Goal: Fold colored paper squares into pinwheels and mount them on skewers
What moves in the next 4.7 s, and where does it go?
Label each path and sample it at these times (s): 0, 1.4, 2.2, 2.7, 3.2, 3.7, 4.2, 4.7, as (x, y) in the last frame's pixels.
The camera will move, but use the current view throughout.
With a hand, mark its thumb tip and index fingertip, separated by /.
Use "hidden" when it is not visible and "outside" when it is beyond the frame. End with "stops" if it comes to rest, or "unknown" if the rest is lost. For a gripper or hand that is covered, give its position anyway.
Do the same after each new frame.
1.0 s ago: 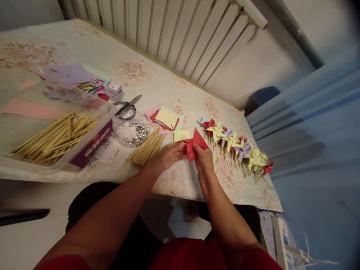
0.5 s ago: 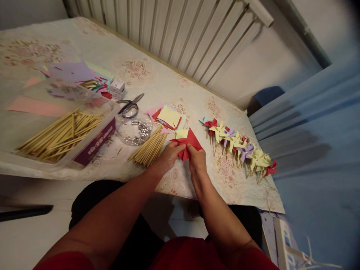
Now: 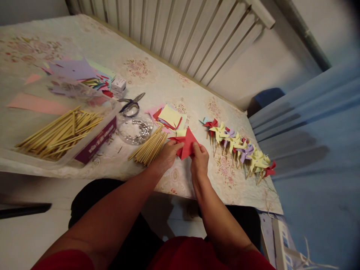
red paper pinwheel: (186, 144) (187, 143) (188, 142) (188, 143) (189, 145) (191, 154) (192, 150) (189, 146)
left hand: (187, 143)/(186, 143) (186, 145)/(185, 146) (187, 145)/(187, 146) (189, 146)/(189, 146) (190, 146)/(192, 145) (190, 156)/(193, 155) (188, 142)/(191, 145) (190, 147)/(189, 147)
right hand: (194, 144)/(192, 145) (188, 147)/(188, 151) (188, 145)/(189, 150) (189, 145)/(190, 152) (206, 144)/(207, 147) (191, 153)/(190, 149) (193, 149)/(196, 150) (190, 145)/(191, 147)

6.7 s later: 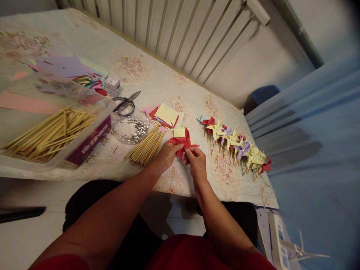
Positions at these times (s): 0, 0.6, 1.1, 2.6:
red paper pinwheel: (184, 143) (183, 144) (183, 144) (187, 152)

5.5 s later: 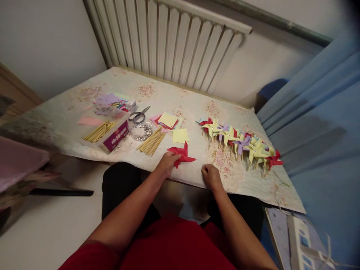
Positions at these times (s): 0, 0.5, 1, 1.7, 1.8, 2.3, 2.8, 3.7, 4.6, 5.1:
red paper pinwheel: (182, 154) (185, 159) (185, 161) stops
left hand: (183, 155)/(181, 157) (186, 160)/(184, 163) (186, 162)/(183, 163) (185, 162)/(181, 165) stops
right hand: (204, 170)/(203, 172) (205, 169)/(202, 171) (205, 168)/(203, 170) (203, 165)/(202, 166) (204, 164)/(202, 166) (207, 164)/(204, 164) (204, 166)/(201, 165) (204, 165)/(202, 165) (211, 165)/(208, 164) (207, 166)/(205, 165)

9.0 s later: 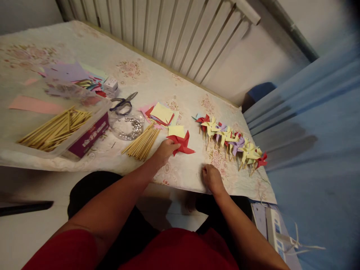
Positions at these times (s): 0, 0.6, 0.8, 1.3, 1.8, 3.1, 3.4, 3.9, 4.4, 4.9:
left hand: (182, 145)/(180, 146) (182, 146)/(178, 147) (182, 146)/(180, 147) (184, 146)/(180, 148) (182, 147)/(178, 149) (182, 147)/(176, 151) (182, 147)/(178, 150) (179, 146)/(174, 149) (179, 147)/(177, 149) (181, 148)/(180, 146)
right hand: (205, 169)/(203, 171) (196, 151)/(196, 152) (185, 148)/(184, 149) (185, 148)/(183, 150) (185, 148)/(184, 150) (184, 148)/(183, 151) (184, 147)/(183, 150) (182, 147)/(182, 149) stops

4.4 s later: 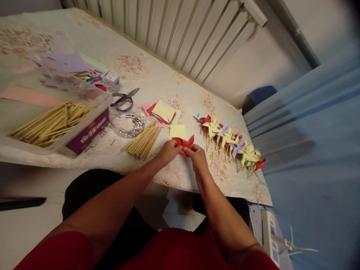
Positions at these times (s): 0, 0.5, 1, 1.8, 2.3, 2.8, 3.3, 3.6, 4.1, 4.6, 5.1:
red paper pinwheel: (184, 146) (185, 147) (185, 147) (186, 148) (188, 155) (203, 162) stops
wooden skewer: hidden hidden hidden hidden hidden hidden hidden hidden hidden (157, 143) (163, 148)
left hand: (181, 147)/(179, 149) (182, 147)/(182, 146) (183, 150)/(183, 150) (184, 150)/(184, 150) (186, 156)/(186, 157) (178, 160)/(179, 161) (160, 158)/(160, 146) (160, 158)/(158, 146) (160, 154)/(160, 148) (161, 150)/(160, 148) (165, 161)/(165, 157)
right hand: (184, 147)/(184, 147) (183, 148)/(184, 147) (184, 148)/(184, 148) (184, 150)/(184, 150) (187, 156)/(186, 153) (203, 164)/(203, 162) (206, 165)/(206, 162) stops

